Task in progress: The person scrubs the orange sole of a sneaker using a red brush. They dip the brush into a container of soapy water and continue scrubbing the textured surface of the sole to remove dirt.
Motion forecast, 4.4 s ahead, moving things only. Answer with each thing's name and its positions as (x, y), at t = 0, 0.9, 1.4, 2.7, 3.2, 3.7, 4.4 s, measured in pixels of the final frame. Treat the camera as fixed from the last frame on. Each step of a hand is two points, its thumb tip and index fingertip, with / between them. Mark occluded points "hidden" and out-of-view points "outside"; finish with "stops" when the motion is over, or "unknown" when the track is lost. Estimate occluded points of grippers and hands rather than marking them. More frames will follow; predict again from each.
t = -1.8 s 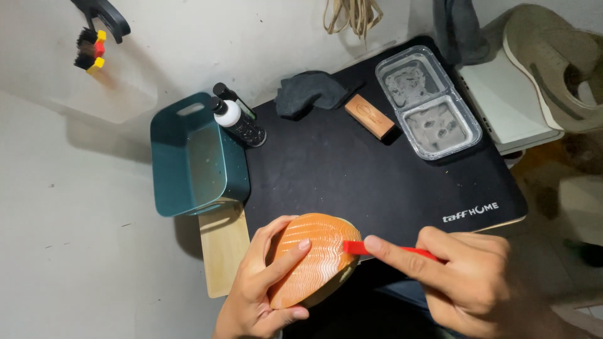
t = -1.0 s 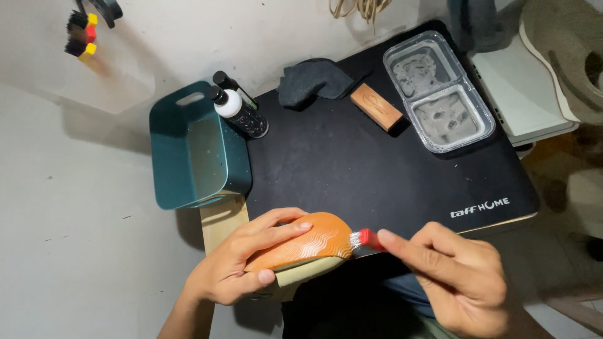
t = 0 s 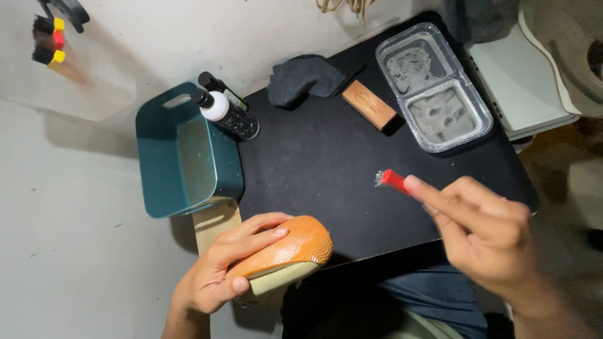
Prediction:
sneaker with orange sole: (278, 258) (259, 275) (253, 280) (280, 270) (273, 299) (276, 284) (273, 275)
red brush: (417, 195) (484, 135) (469, 135) (393, 238) (379, 273) (399, 254) (387, 234)
left hand: (244, 278)/(288, 232) (222, 315)/(260, 253) (221, 322)/(255, 258) (275, 312)/(289, 253) outside/(272, 247) (294, 320)/(276, 241) (292, 311)/(272, 235)
right hand: (429, 198)/(410, 178) (489, 139)/(476, 125) (481, 142)/(465, 128) (396, 240)/(375, 227) (353, 284)/(350, 260) (360, 270)/(357, 249) (352, 252)/(351, 238)

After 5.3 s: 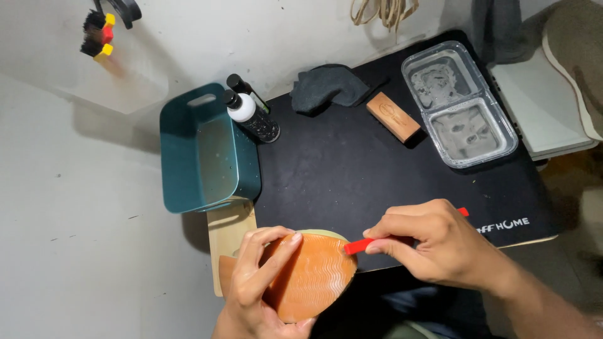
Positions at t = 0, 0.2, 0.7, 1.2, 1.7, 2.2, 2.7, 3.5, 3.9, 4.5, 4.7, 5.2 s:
sneaker with orange sole: (293, 276) (296, 274) (301, 270) (293, 262) (306, 248) (312, 248) (311, 240) (310, 236) stops
red brush: (406, 232) (416, 228) (416, 235) (422, 241) (419, 235) (403, 236) (413, 225) (422, 223) (390, 217) (426, 222) (404, 226) (393, 226)
left hand: (316, 314)/(298, 236) (325, 312)/(305, 235) (334, 304)/(315, 236) (332, 290)/(303, 227) (370, 275)/(358, 217) (341, 282)/(310, 227) (341, 275)/(310, 217) (338, 272)/(307, 217) stops
right hand: (369, 246)/(369, 240) (371, 241)/(378, 236) (369, 245)/(378, 242) (381, 251)/(384, 240) (407, 232)/(398, 228) (399, 238)/(377, 229) (397, 228)/(376, 216) (410, 224)/(378, 211) (372, 220)/(350, 208) (416, 223)/(384, 210) (387, 229)/(363, 216) (371, 230)/(352, 216)

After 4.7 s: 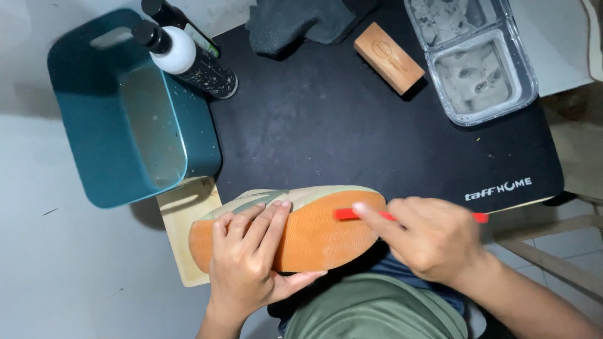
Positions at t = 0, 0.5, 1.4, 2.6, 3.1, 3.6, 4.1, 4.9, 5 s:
red brush: (411, 217) (397, 218) (436, 224) (372, 245) (403, 265) (414, 258) (410, 264) (414, 249) (408, 247)
right hand: (389, 220)/(357, 204) (370, 224)/(344, 205) (425, 217)/(388, 209) (349, 251)/(324, 235) (383, 265)/(359, 250) (396, 258)/(368, 242) (391, 262)/(365, 248) (395, 245)/(367, 232) (389, 244)/(360, 232)

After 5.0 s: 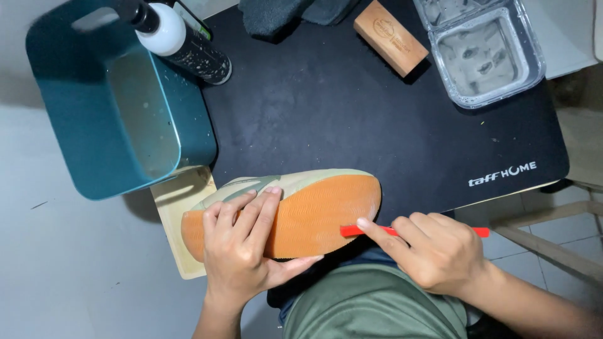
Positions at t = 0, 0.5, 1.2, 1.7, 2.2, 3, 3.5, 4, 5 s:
sneaker with orange sole: (283, 217) (285, 217) (283, 215) (283, 215) (293, 171) (297, 156) (294, 156) (291, 158) (284, 179)
red brush: (415, 232) (404, 212) (392, 197) (396, 186) (425, 132) (433, 98) (437, 102) (445, 121) (385, 172)
left hand: (325, 258)/(275, 192) (327, 257)/(277, 190) (326, 253)/(275, 191) (325, 253)/(276, 190) (349, 212)/(284, 150) (346, 192)/(288, 137) (345, 192)/(283, 136) (344, 195)/(282, 139) (334, 207)/(278, 153)
right hand: (394, 230)/(364, 218) (378, 212)/(352, 200) (372, 201)/(338, 185) (372, 190)/(340, 175) (409, 122)/(360, 111) (421, 93)/(372, 91) (427, 96)/(381, 91) (433, 117)/(389, 105) (359, 179)/(331, 173)

